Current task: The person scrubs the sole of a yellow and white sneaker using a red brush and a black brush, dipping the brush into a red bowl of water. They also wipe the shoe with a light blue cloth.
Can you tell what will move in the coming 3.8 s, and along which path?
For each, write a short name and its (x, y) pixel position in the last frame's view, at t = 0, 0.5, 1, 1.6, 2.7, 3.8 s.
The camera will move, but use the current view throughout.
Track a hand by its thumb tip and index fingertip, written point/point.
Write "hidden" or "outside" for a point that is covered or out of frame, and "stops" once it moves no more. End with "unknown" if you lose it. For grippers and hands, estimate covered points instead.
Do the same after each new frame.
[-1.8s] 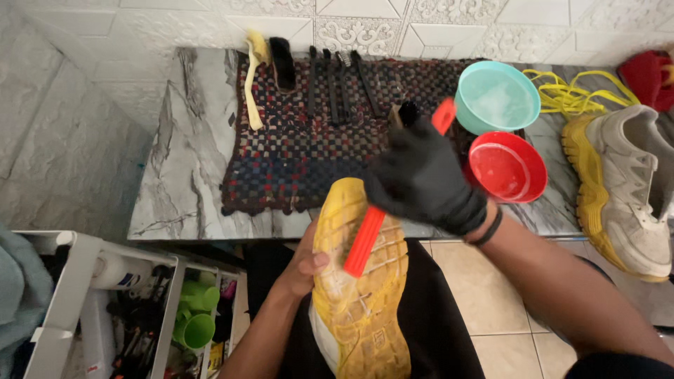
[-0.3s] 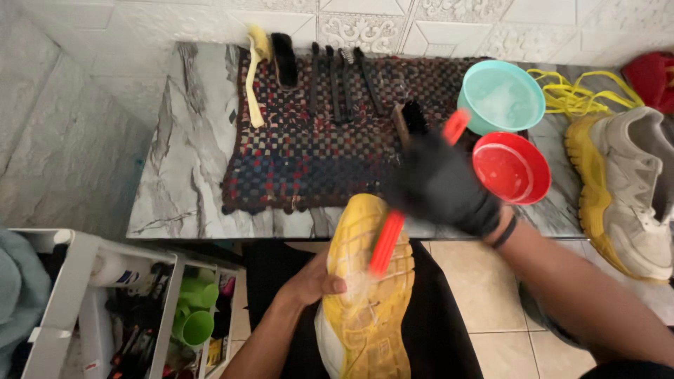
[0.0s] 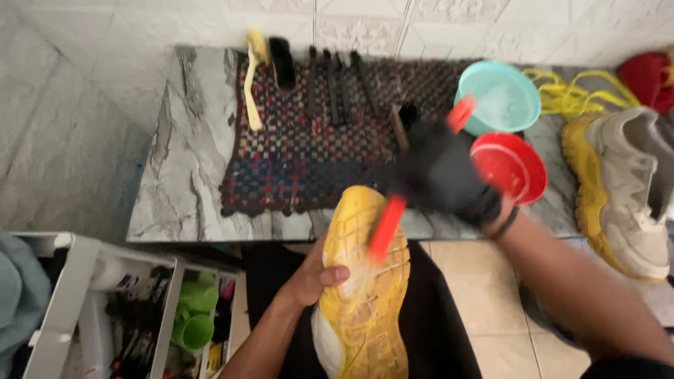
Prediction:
yellow and white sneaker: (361, 286) (350, 286) (348, 285) (342, 278) (339, 269) (288, 272)
red long-handled brush: (395, 208) (412, 188) (398, 213) (381, 208) (382, 193) (354, 156)
left hand: (354, 281)/(366, 224) (338, 285)/(363, 210) (341, 300)/(348, 208) (327, 302)/(324, 202) (334, 303)/(321, 199) (217, 265)/(252, 223)
right hand: (396, 182)/(413, 184) (409, 154)/(432, 168) (404, 182)/(419, 198) (400, 179)/(408, 189) (399, 160)/(408, 193) (415, 181)/(417, 154)

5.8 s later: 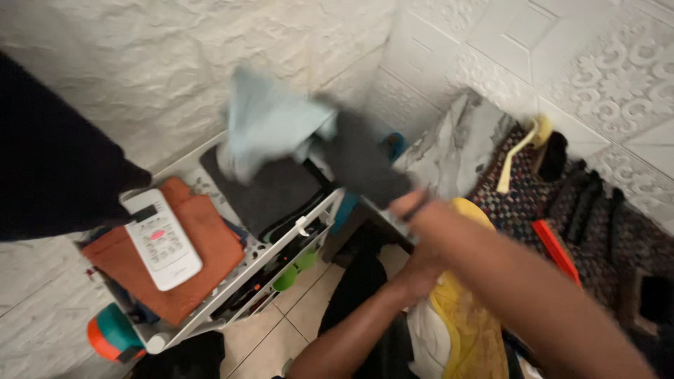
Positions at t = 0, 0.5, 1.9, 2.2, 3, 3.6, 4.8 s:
yellow and white sneaker: (461, 311) (389, 270) (359, 295) (354, 271) (353, 271) (358, 268) (359, 262)
light blue cloth: (272, 121) (547, 189) (350, 226) (359, 202) (361, 237) (355, 196) (370, 181)
left hand: (458, 252)/(440, 223) (373, 248)/(392, 199) (348, 226)/(338, 184) (342, 196)/(337, 171) (322, 192)/(329, 173) (358, 230)/(318, 174) (359, 241)/(322, 175)
right hand: (307, 159)/(316, 125) (550, 252)/(606, 199) (404, 217)/(389, 178) (363, 248)/(356, 195) (363, 276)/(347, 245) (350, 216)/(342, 179) (383, 206)/(372, 169)

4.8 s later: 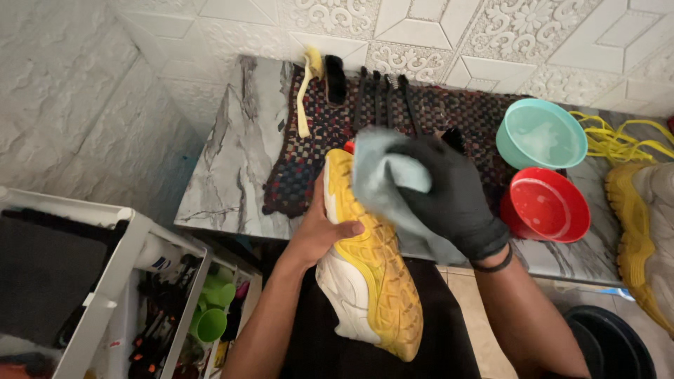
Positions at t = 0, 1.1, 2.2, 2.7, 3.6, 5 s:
yellow and white sneaker: (369, 261) (364, 267) (362, 254) (363, 246) (358, 236) (366, 240)
light blue cloth: (384, 179) (339, 178) (236, 184) stops
thin black brush: (378, 102) (378, 102) (378, 102) (378, 102) (378, 102) (578, 199)
left hand: (370, 239)/(335, 171) (361, 248)/(335, 183) (356, 239)/(334, 169) (348, 234)/(330, 156) (349, 230)/(334, 157) (346, 235)/(331, 167)
right hand: (396, 205)/(388, 167) (375, 191)/(349, 158) (435, 170)/(441, 163) (393, 115)/(396, 111) (397, 90)/(407, 82) (599, 222)/(590, 204)

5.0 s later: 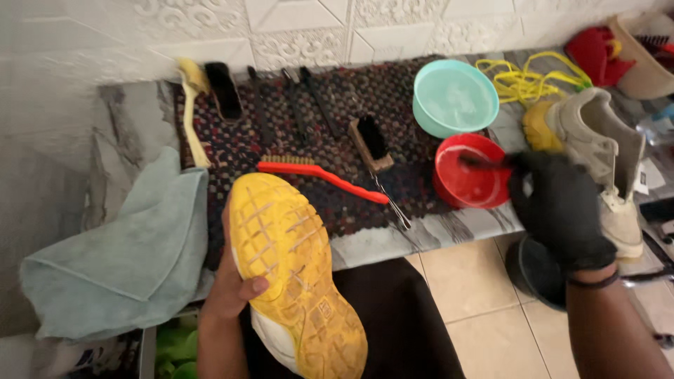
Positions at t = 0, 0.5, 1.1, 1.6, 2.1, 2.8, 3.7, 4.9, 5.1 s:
yellow and white sneaker: (295, 276) (291, 288) (286, 292) (282, 294) (287, 295) stops
thin black brush: (495, 163) (486, 186) (265, 233) (294, 212) (302, 209) (307, 202) (306, 208) (322, 195) (266, 249)
left hand: (265, 286)/(236, 202) (268, 305)/(240, 205) (275, 317)/(238, 195) (272, 309)/(249, 199) (281, 321)/(248, 199) (283, 308)/(247, 196) (282, 309)/(245, 195) (284, 316)/(251, 196) (284, 319)/(251, 198)
right hand: (519, 180)/(508, 164) (516, 202)/(496, 188) (288, 226)/(279, 224) (312, 215)/(302, 220) (324, 211)/(316, 201) (327, 207)/(325, 198) (326, 210)/(321, 200) (335, 190)/(338, 188) (292, 231)/(284, 224)

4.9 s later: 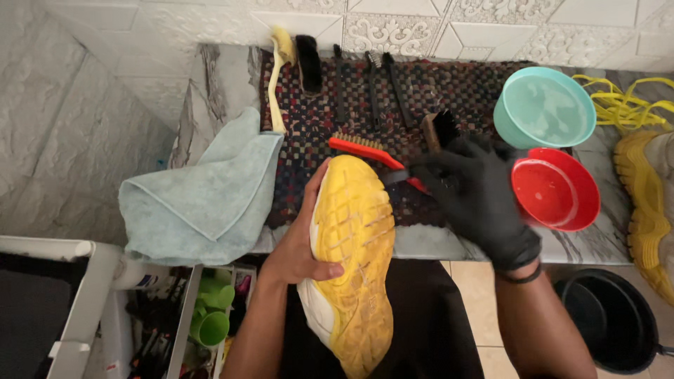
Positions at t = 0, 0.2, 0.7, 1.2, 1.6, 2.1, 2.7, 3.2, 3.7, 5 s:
thin black brush: (404, 175) (345, 214) (384, 200) (355, 215) (347, 222) (395, 192) (380, 188) (363, 229) (373, 183) (385, 129)
left hand: (341, 282)/(326, 165) (342, 285)/(326, 167) (341, 280)/(323, 164) (345, 279)/(328, 165) (344, 278)/(326, 163) (342, 277)/(326, 162) (343, 282)/(329, 163) (343, 278)/(327, 165) (343, 277)/(327, 165) (360, 261)/(340, 177)
right hand: (414, 174)/(416, 172) (366, 204)/(360, 195) (398, 211)/(394, 204) (379, 216)/(374, 209) (369, 216)/(359, 211) (406, 200)/(411, 195) (373, 170)/(400, 179) (363, 168)/(392, 180) (361, 162)/(394, 177) (235, 217)/(207, 163)

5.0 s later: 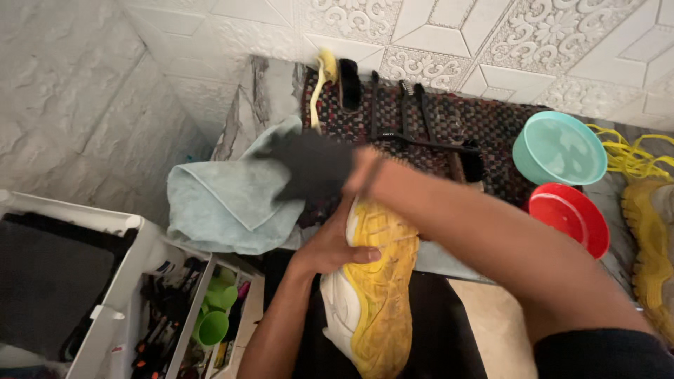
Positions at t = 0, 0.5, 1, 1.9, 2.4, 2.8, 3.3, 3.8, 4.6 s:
yellow and white sneaker: (374, 279) (373, 274) (373, 284) (380, 271) (390, 296) (405, 307) (395, 312) (368, 299) (354, 289)
light blue cloth: (234, 198) (275, 113) (382, 202) (404, 181) (430, 206) (433, 253) (431, 219) (435, 245) (295, 172)
left hand: (387, 267)/(372, 189) (377, 261)/(371, 180) (374, 271)/(359, 184) (377, 275)/(358, 177) (379, 325)/(353, 191) (406, 354)/(366, 206) (401, 355)/(356, 213) (366, 341)/(330, 206) (352, 323)/(308, 202)
right hand: (273, 213)/(254, 161) (351, 127)/(344, 78) (392, 256)/(392, 219) (408, 190)/(399, 154) (441, 241)/(415, 219) (437, 255)/(440, 223) (429, 254)/(403, 228) (409, 207)/(399, 177) (370, 161)/(361, 128)

